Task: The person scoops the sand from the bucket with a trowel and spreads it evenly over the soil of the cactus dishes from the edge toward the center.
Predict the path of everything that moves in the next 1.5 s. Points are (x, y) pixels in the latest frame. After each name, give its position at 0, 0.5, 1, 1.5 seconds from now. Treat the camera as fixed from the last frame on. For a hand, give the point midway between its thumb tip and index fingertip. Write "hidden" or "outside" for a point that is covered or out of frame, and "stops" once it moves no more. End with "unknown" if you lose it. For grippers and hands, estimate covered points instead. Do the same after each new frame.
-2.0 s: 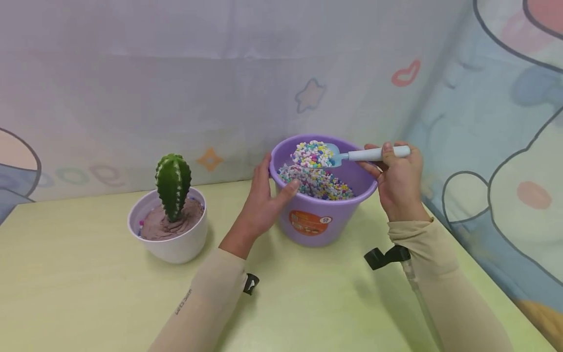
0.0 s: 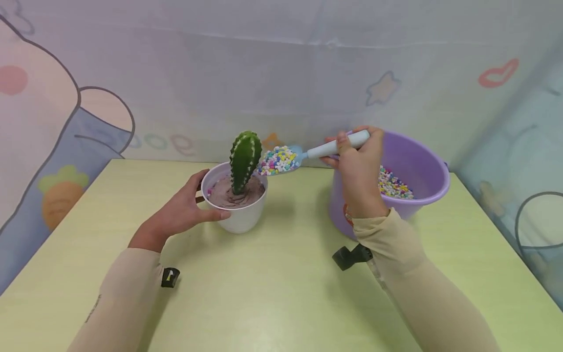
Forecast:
light blue trowel: (313, 153) (296, 160) (287, 158) (293, 161)
right hand: (342, 135) (316, 139) (295, 143) (301, 156)

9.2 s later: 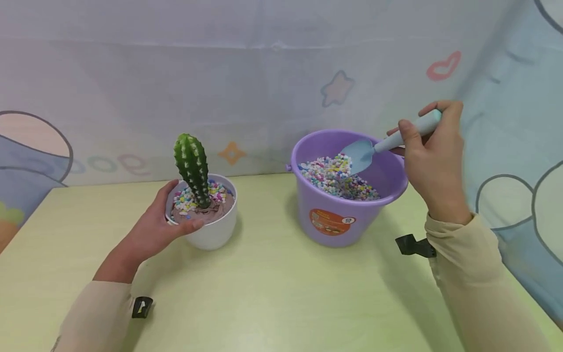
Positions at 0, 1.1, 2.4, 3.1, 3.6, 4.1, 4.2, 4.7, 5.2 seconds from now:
light blue trowel: (389, 143) (390, 158) (376, 165) (370, 169) stops
right hand: (399, 122) (387, 137) (383, 147) (373, 155) (374, 144) stops

